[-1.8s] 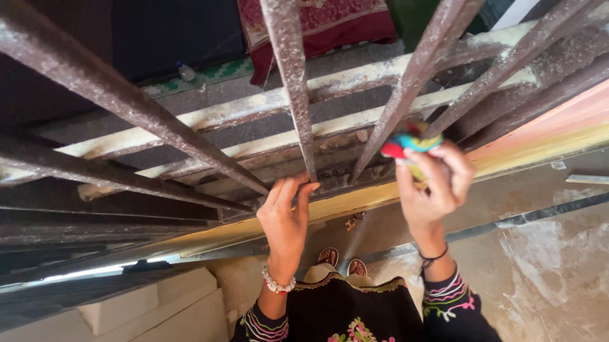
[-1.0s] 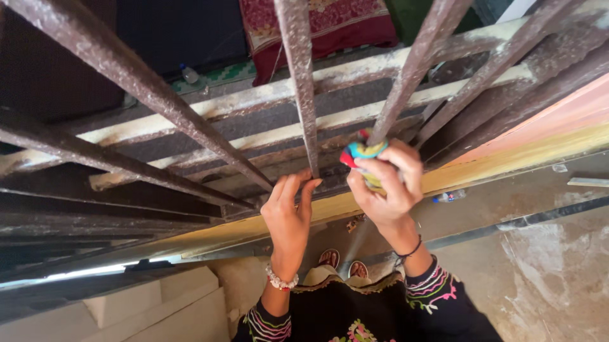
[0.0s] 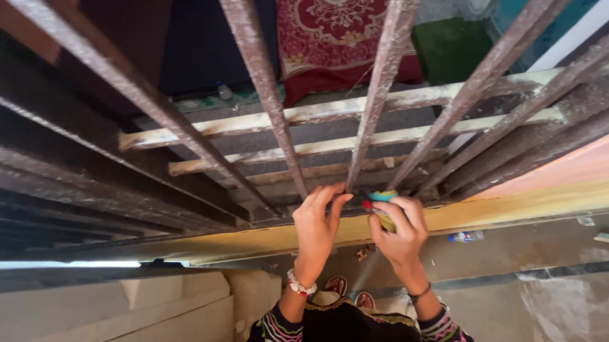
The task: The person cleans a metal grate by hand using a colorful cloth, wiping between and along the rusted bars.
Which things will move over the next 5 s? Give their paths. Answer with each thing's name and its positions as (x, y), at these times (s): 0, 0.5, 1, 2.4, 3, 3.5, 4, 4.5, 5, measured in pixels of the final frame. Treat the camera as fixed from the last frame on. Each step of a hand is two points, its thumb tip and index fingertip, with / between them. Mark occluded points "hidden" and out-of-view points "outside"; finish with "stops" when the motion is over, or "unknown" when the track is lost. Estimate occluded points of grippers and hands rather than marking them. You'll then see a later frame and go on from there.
colorful cloth: (381, 202) (341, 188) (434, 142) (437, 186) (419, 188) (400, 165) (369, 189) (339, 198) (288, 177)
left hand: (346, 193)/(341, 185) (311, 208)/(308, 200) (346, 220)/(343, 191) (349, 230)/(351, 222) (349, 228)/(351, 221) (345, 230)/(348, 222) (341, 230)/(344, 222) (316, 236)/(316, 223) (312, 242)/(312, 238)
right hand: (377, 209)/(378, 202) (337, 200)/(340, 193) (421, 160)/(436, 150) (427, 195)/(439, 189) (415, 193)/(424, 187) (393, 171)/(403, 165) (364, 206)/(372, 198) (338, 211)/(338, 200) (295, 196)/(290, 184)

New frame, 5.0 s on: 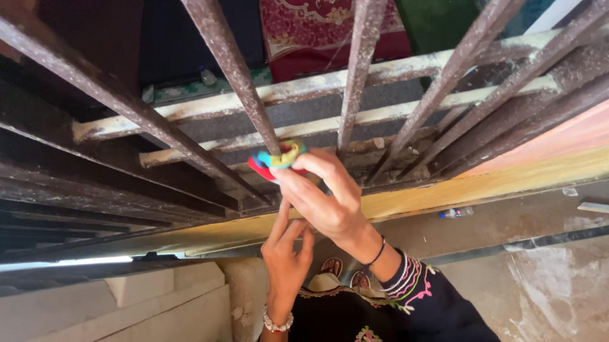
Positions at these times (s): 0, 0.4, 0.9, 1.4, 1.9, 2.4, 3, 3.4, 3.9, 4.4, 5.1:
colorful cloth: (278, 159) (303, 190) (337, 176) (415, 133) (391, 161) (381, 175) (378, 172) (477, 122) (439, 154) (409, 172) (407, 174)
left hand: (306, 227)/(306, 222) (298, 217)/(293, 211) (302, 215)/(289, 189) (299, 197)/(282, 179) (300, 175)/(295, 172) (301, 179)/(300, 176) (300, 181)/(296, 174) (299, 181)/(296, 175) (300, 180)/(297, 175) (297, 181)/(294, 176) (297, 182)/(291, 175)
right hand: (286, 179)/(280, 166) (309, 203)/(304, 195) (335, 188)/(338, 180) (409, 153)/(416, 143) (385, 168)/(391, 160) (377, 180)/(383, 175) (376, 181)/(381, 173) (459, 143)/(473, 134) (428, 161)/(437, 156) (407, 175)/(414, 172) (405, 177)/(410, 172)

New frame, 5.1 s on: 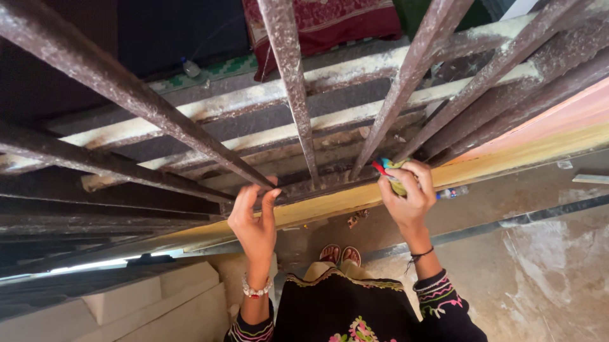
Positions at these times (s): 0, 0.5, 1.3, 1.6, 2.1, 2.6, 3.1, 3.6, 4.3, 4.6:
colorful cloth: (389, 170) (409, 156) (360, 180) (383, 142) (356, 184) (312, 179) (312, 161) (292, 197) (265, 192) (251, 184)
left hand: (276, 188)/(268, 181) (274, 190)/(268, 183) (274, 193)/(270, 185) (273, 192)/(268, 185) (274, 191)/(269, 184) (275, 192)/(269, 185) (275, 191)/(269, 184) (271, 197)/(268, 187) (244, 213)/(238, 193) (232, 212)/(222, 203)
right hand: (388, 173)/(392, 169) (402, 158)/(407, 159) (353, 182)/(354, 178) (367, 145)/(370, 146) (350, 188)/(352, 185) (308, 187)/(309, 181) (311, 174)/(308, 170) (295, 206)/(287, 204) (264, 202)/(260, 196) (248, 199)/(246, 195)

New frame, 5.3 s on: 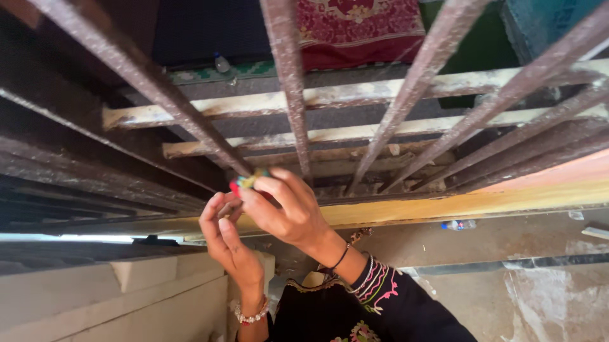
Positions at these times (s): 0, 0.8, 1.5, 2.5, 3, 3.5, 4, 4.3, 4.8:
colorful cloth: (247, 182) (263, 194) (270, 196) (305, 170) (312, 198) (352, 175) (441, 155) (388, 185) (497, 146)
left hand: (222, 218)/(223, 196) (211, 232)/(195, 218) (238, 213)/(236, 202) (263, 181)/(253, 171) (263, 180)/(252, 169) (260, 180)/(253, 171) (258, 179)/(251, 171) (255, 179)/(249, 170) (254, 178)/(246, 169)
right hand: (248, 198)/(244, 189) (260, 205)/(255, 198) (268, 209)/(264, 199) (303, 180)/(304, 178) (312, 209)/(313, 205) (344, 180)/(347, 180) (422, 166)/(434, 164) (383, 187)/(390, 187) (483, 150)/(492, 152)

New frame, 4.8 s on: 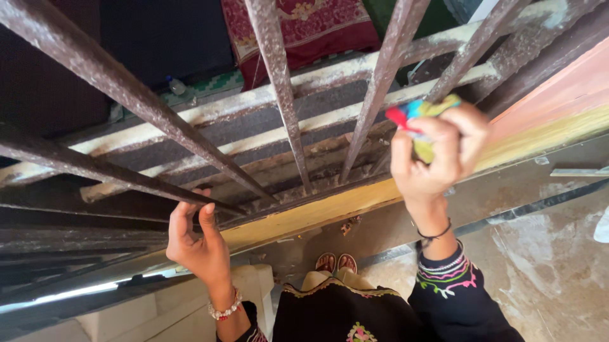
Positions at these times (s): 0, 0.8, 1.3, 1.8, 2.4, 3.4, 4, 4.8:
colorful cloth: (422, 119) (475, 103) (421, 150) (398, 150) (415, 122) (341, 182) (353, 157) (299, 169)
right hand: (412, 125)/(418, 126) (465, 113)/(471, 112) (416, 155)/(421, 150) (394, 157)/(399, 154) (407, 132)/(409, 125) (340, 189)/(340, 184) (350, 164)/(349, 160) (300, 182)/(294, 174)

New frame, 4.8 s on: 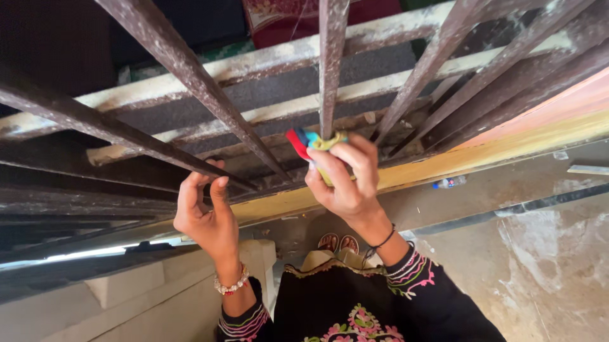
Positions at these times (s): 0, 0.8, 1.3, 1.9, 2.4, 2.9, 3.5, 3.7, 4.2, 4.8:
colorful cloth: (317, 144) (265, 158) (230, 185) (227, 188) (237, 189) (269, 143) (256, 154) (270, 171) (332, 141) (322, 149)
left hand: (220, 174)/(211, 166) (227, 176)/(216, 170) (218, 189)/(213, 174) (246, 245)/(192, 217) (263, 241)/(161, 212) (269, 230)/(177, 200) (246, 215)/(207, 190) (248, 215)/(211, 191) (242, 213)/(217, 192) (240, 207)/(218, 192)
right hand: (317, 158)/(312, 150) (267, 170)/(262, 164) (238, 203)/(227, 198) (232, 200)/(221, 192) (244, 204)/(234, 195) (276, 167)/(269, 156) (267, 169)/(252, 163) (276, 182)/(266, 177) (323, 159)/(318, 156) (322, 159)/(319, 154)

